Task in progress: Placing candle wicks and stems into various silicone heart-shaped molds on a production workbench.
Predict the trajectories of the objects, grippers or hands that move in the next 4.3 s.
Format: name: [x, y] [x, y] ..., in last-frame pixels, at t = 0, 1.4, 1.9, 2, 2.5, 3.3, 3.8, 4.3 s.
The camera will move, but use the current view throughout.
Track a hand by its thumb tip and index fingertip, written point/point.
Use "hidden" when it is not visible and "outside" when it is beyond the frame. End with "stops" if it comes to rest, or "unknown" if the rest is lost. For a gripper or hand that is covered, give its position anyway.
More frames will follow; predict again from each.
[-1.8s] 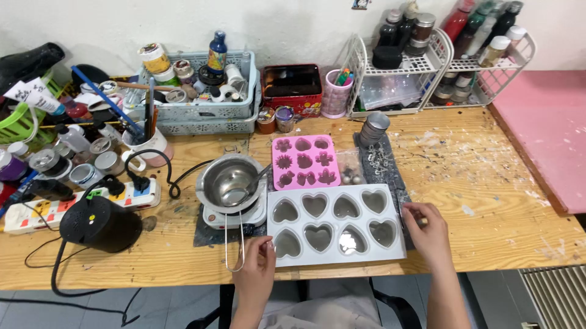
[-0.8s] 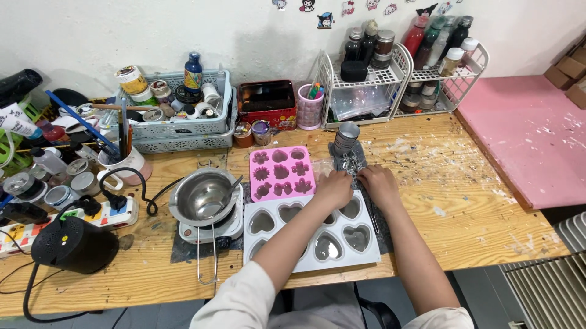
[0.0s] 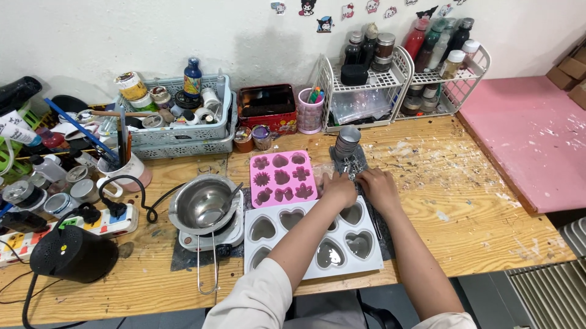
short candle wick with metal tab: hidden hidden [359, 175] [357, 176] [328, 202] [307, 209] [322, 206] [376, 206]
left hand: [350, 194]/[348, 187] [344, 195]/[347, 189] [348, 188]/[345, 178] [356, 189]/[348, 175] [321, 211]/[324, 197] [298, 214]/[298, 206] [290, 207]/[294, 202] [342, 183]/[341, 174]
right hand: [359, 181]/[359, 179] [362, 177]/[364, 176] [364, 175]/[365, 173] [360, 179]/[360, 177] [337, 204]/[334, 203] [317, 213]/[315, 210] [327, 211]/[327, 207] [378, 212]/[380, 209]

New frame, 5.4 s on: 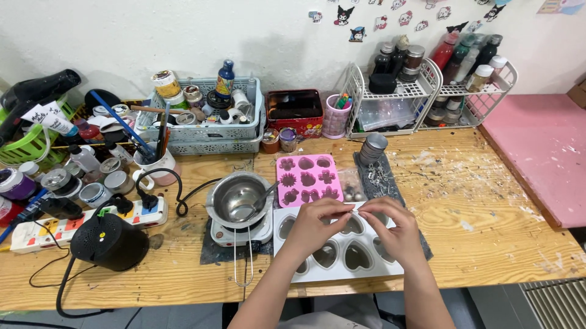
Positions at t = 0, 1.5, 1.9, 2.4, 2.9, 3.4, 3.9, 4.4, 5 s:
short candle wick with metal tab: [355, 210] [334, 202] [330, 200] [338, 205] [341, 178] [322, 160] stops
left hand: [349, 217]/[353, 206] [331, 209]/[331, 203] [329, 209]/[328, 201] [315, 232]/[312, 219] [329, 222]/[317, 207] [329, 195]/[317, 174] [327, 192]/[317, 168] stops
right hand: [363, 216]/[364, 210] [342, 205]/[338, 200] [341, 201]/[333, 195] [346, 209]/[342, 203] [346, 182]/[343, 179] [324, 160]/[324, 158] stops

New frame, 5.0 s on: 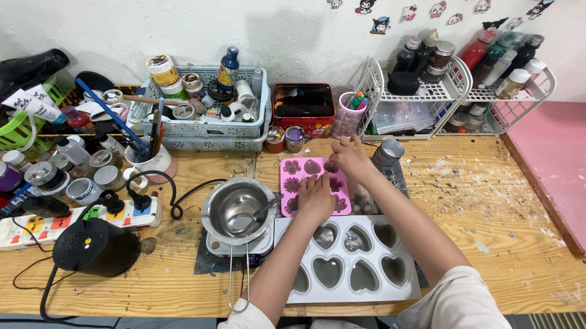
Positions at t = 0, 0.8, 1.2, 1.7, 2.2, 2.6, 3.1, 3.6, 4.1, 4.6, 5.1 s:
short candle wick with metal tab: [330, 164] [360, 150] [362, 160] [333, 162] stops
right hand: [336, 162]/[333, 162] [363, 157]/[360, 151] [364, 163]/[365, 158] [339, 165]/[336, 161] [341, 165]/[341, 164] [342, 169]/[344, 170] [336, 164]/[336, 165] [333, 164]/[332, 164] [345, 168]/[341, 166] [336, 160]/[333, 160] [337, 164]/[335, 159]

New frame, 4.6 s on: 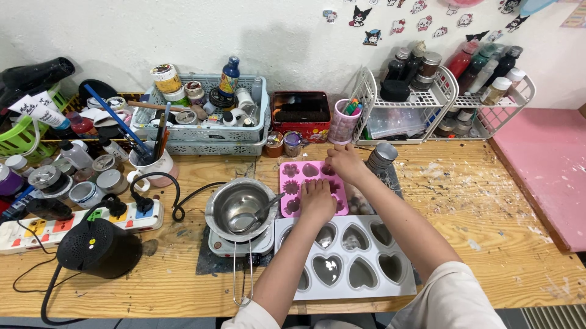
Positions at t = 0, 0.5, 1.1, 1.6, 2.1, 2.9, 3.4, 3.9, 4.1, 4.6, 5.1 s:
short candle wick with metal tab: hidden hidden hidden [382, 204] [380, 198] [347, 251] [343, 263] [348, 270] [344, 276] [339, 273] [341, 254]
left hand: [333, 198]/[324, 180] [334, 198]/[325, 180] [350, 204]/[352, 197] [365, 208]/[367, 206] [375, 211]/[376, 196] [340, 254]/[345, 244] [336, 264]/[340, 256] [341, 272]/[345, 265] [340, 277]/[344, 269] [331, 275]/[336, 269] [333, 256]/[338, 251]
right hand: [333, 165]/[330, 165] [334, 169]/[332, 165] [395, 194]/[394, 189] [383, 207]/[388, 205] [383, 203]/[386, 199] [357, 258]/[354, 251] [351, 270]/[350, 263] [357, 281]/[353, 272] [358, 284]/[354, 275] [350, 280]/[343, 272] [349, 262]/[349, 255]

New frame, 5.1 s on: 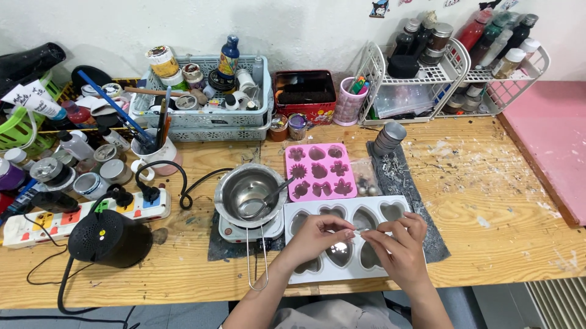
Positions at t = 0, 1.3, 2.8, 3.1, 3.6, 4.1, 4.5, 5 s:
short candle wick with metal tab: [357, 232] [339, 164] [332, 146] hidden hidden hidden hidden hidden
short candle wick with metal tab: hidden hidden hidden hidden hidden [392, 175] [396, 176] [387, 239]
left hand: [348, 234]/[353, 230] [332, 216]/[330, 201] [332, 219]/[319, 197] [332, 218]/[321, 196] [361, 227]/[351, 207] [384, 205]/[378, 197] [384, 198]/[380, 182] [379, 247]/[384, 236]
right hand: [366, 239]/[366, 232] [349, 167]/[349, 162] [334, 148]/[332, 142] [379, 150]/[379, 144] [395, 180]/[396, 175] [394, 178]/[397, 176] [400, 180]/[401, 177] [392, 242]/[391, 234]

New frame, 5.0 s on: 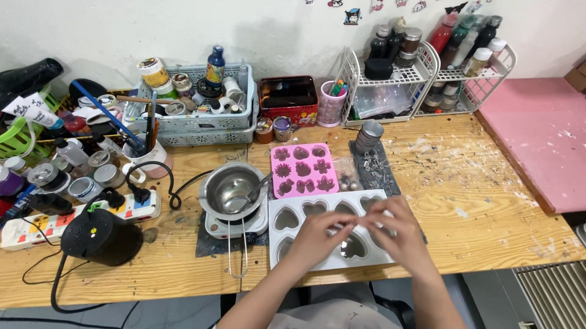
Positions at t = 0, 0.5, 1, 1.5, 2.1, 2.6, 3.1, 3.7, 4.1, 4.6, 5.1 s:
short candle wick with metal tab: [359, 220] [325, 267] [321, 269] [313, 275] [302, 249] [283, 246] [284, 247] [286, 245] [285, 245] [286, 245] hidden
left hand: [351, 228]/[356, 218] [320, 274]/[323, 264] [316, 275]/[317, 264] [308, 280]/[307, 269] [285, 271]/[280, 253] [284, 267]/[272, 243] [284, 268]/[274, 242] [285, 268]/[277, 245] [287, 265]/[281, 248] [290, 263]/[283, 247] [291, 264]/[288, 247]
right hand: [364, 224]/[361, 215] [334, 275]/[333, 267] [332, 276]/[330, 266] [325, 281]/[325, 272] [313, 253]/[307, 246] [294, 248]/[288, 244] [294, 249]/[289, 244] [296, 248]/[290, 243] [296, 247]/[288, 241] [296, 246]/[290, 241] [333, 243]/[329, 233]

